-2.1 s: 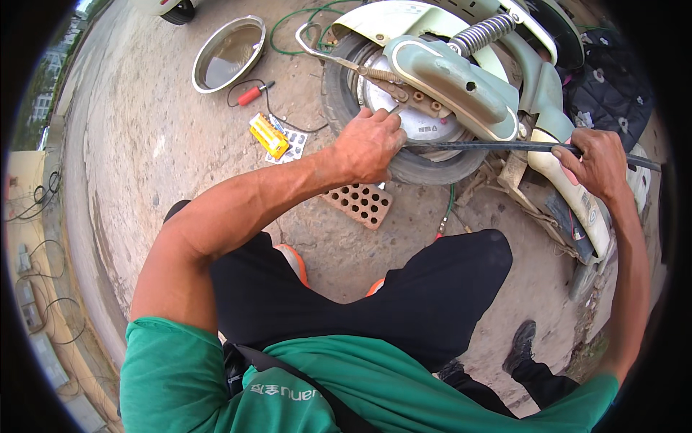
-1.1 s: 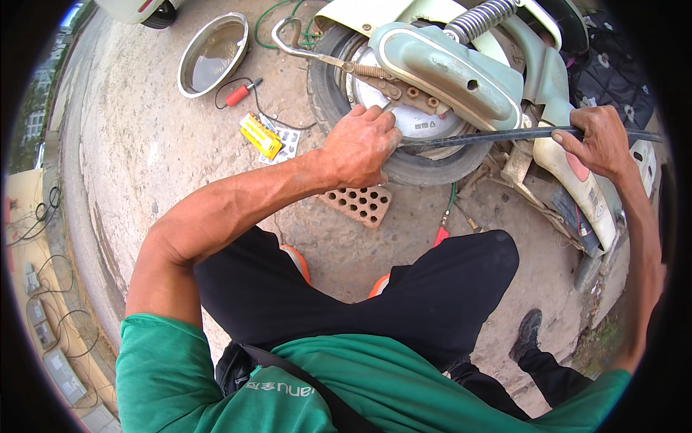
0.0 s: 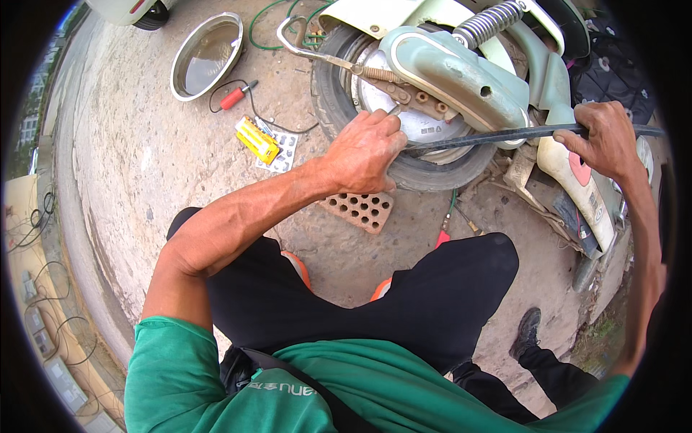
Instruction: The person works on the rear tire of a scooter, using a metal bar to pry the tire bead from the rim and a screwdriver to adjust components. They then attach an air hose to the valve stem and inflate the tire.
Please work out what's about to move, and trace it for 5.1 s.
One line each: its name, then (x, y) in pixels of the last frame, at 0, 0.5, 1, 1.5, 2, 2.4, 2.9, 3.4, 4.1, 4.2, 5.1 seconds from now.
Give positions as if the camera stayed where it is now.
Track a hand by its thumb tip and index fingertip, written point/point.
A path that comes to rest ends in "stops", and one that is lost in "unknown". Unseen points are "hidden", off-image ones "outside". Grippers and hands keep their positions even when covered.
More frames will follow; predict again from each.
long dark metal pry bar: (532, 132) (525, 130) (539, 211) (453, 253) (414, 222) stops
wooden-handled screwdriver: (470, 224) (470, 224) (470, 224) (470, 224) (470, 224) (470, 224) (473, 180) (416, 135) (400, 131) stops
left hand: (386, 182)/(394, 150) (341, 88)/(295, 75) (354, 76)/(338, 73) (339, 71)/(331, 66) (340, 81)/(333, 78) (347, 82)/(331, 78) (346, 81)/(329, 80) (347, 79)/(330, 77) (346, 101)/(314, 68) (350, 134)/(346, 81) (327, 138)/(348, 105)
right hand: (559, 133)/(597, 134) (546, 143)/(582, 144) (563, 251)/(581, 275) (442, 296)/(434, 312) (457, 253)/(467, 241) (479, 246)/(487, 233) (488, 205)/(500, 186) (426, 153)/(440, 135) (420, 150)/(435, 132) (420, 151)/(437, 134) (422, 151)/(441, 135)

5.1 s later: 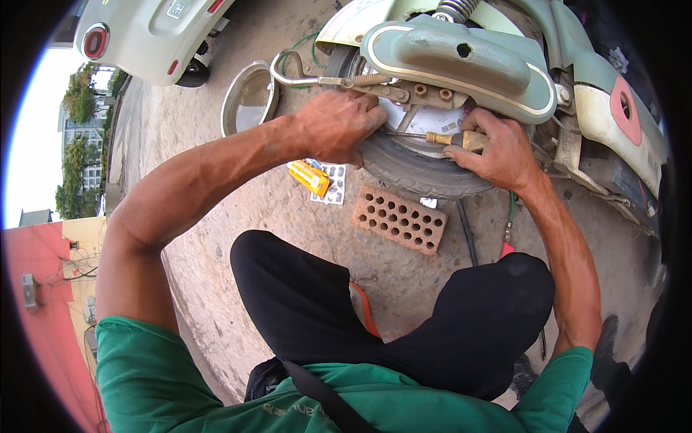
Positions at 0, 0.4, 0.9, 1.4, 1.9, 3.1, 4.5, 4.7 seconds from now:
wooden-handled screwdriver: (437, 137) (443, 138) (435, 137) (434, 142) (431, 141) (397, 155) (404, 235) (441, 207)
scooter rear wheel with tire: (422, 117) (421, 118) (419, 117) (417, 116) (419, 110) (427, 101) (443, 100) (440, 94)
left hand: (355, 160)/(368, 122) (355, 159)/(370, 122) (356, 159)/(369, 126) (353, 155)/(341, 114) (370, 104)/(365, 99) (376, 107)/(365, 101) (381, 102)/(369, 101) (387, 111)/(368, 115)
right hand: (454, 153)/(470, 130) (459, 152)/(474, 131) (450, 152)/(463, 128) (450, 157)/(464, 133) (448, 158)/(463, 134) (401, 163)/(405, 182) (385, 257)/(397, 248) (439, 250)/(453, 237)

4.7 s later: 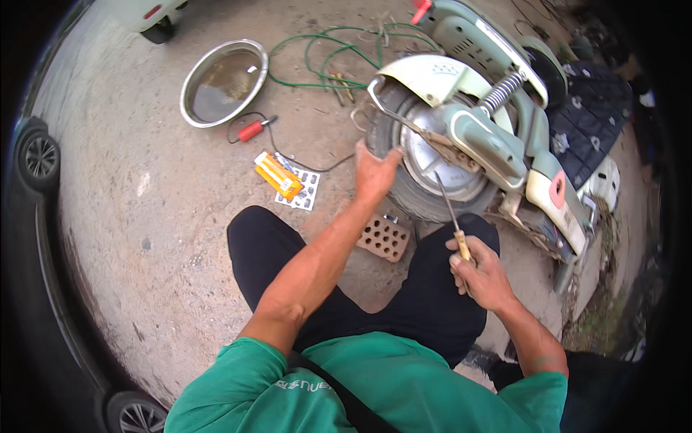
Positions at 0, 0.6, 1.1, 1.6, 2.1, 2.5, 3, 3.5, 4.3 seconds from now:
wooden-handled screwdriver: (461, 238) (471, 213) (472, 210) (466, 207) (470, 205) (465, 205) (465, 203) (457, 202) hidden
scooter rear wheel with tire: (441, 149) (433, 152) (431, 162) (430, 164) (444, 164) (440, 163) (440, 165) (440, 163) (433, 159)
left hand: (401, 147)/(369, 138) (395, 156)/(372, 152) (392, 156)/(374, 148) (390, 158)/(381, 151) (411, 191)/(400, 159) (420, 220)/(425, 193) (434, 212)/(426, 197) (430, 208)/(426, 195) (383, 118)/(376, 129)
right hand: (453, 264)/(450, 255) (479, 229)/(474, 214) (480, 218)/(487, 214) (474, 212)/(480, 205) (478, 211)/(487, 208) (474, 210)/(485, 206) (469, 206)/(484, 204) (464, 205)/(479, 203) (458, 205)/(440, 196)

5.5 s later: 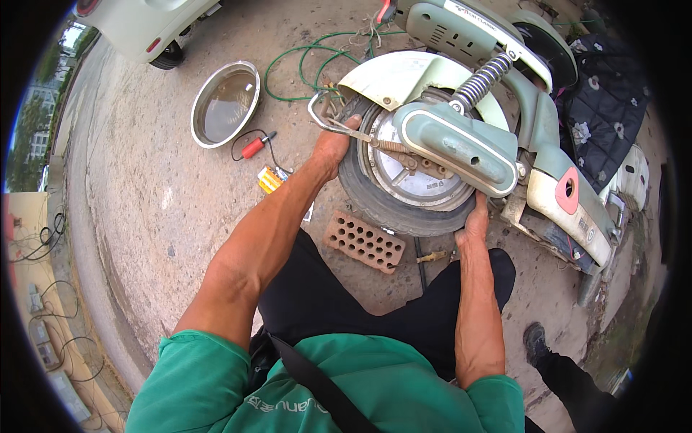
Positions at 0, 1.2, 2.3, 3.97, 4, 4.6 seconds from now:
left hand: (356, 114)/(355, 124) (363, 116)/(367, 126) (356, 110)/(363, 122) (355, 107)/(357, 119) (354, 108)/(357, 119) (353, 122)/(352, 141)

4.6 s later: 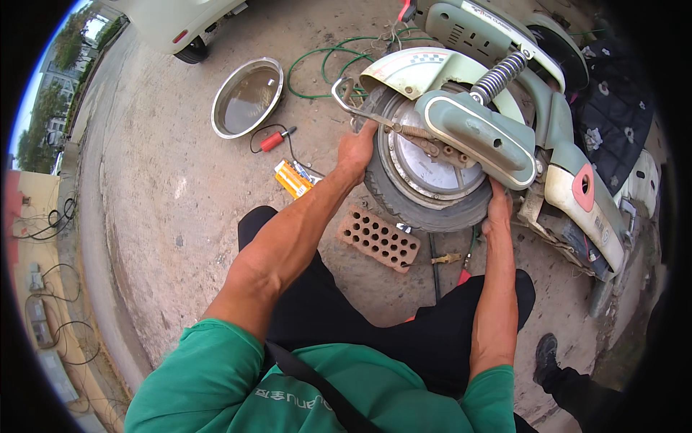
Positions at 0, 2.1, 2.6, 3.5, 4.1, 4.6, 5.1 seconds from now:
left hand: (378, 119)/(375, 140) (381, 125)/(388, 132) (375, 121)/(378, 130) (387, 104)/(384, 116) (381, 145)/(378, 158) (393, 103)/(392, 110) (382, 144)/(381, 161)
right hand: (495, 175)/(493, 175) (480, 186)/(481, 178) (480, 183)/(482, 176) (467, 192)/(462, 198) (487, 181)/(487, 182) (477, 194)/(456, 200) (494, 179)/(487, 180)

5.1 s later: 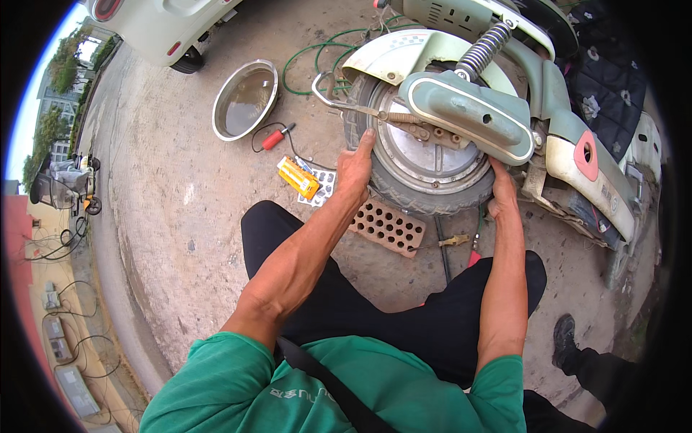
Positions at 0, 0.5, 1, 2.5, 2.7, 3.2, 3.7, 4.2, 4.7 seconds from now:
left hand: (371, 130)/(374, 147) (374, 90)/(376, 99) (367, 123)/(371, 139) (362, 113)/(362, 125) (373, 96)/(371, 104) (377, 148)/(367, 154) (372, 98)/(372, 106) (372, 143)/(374, 143) (370, 96)/(368, 111)
right hand: (489, 153)/(484, 155) (482, 163)/(466, 170) (494, 143)/(490, 151) (481, 151)/(474, 152) (473, 169)/(462, 169) (497, 141)/(487, 141) (482, 166)/(466, 163) (498, 142)/(487, 144) (489, 155)/(475, 155)

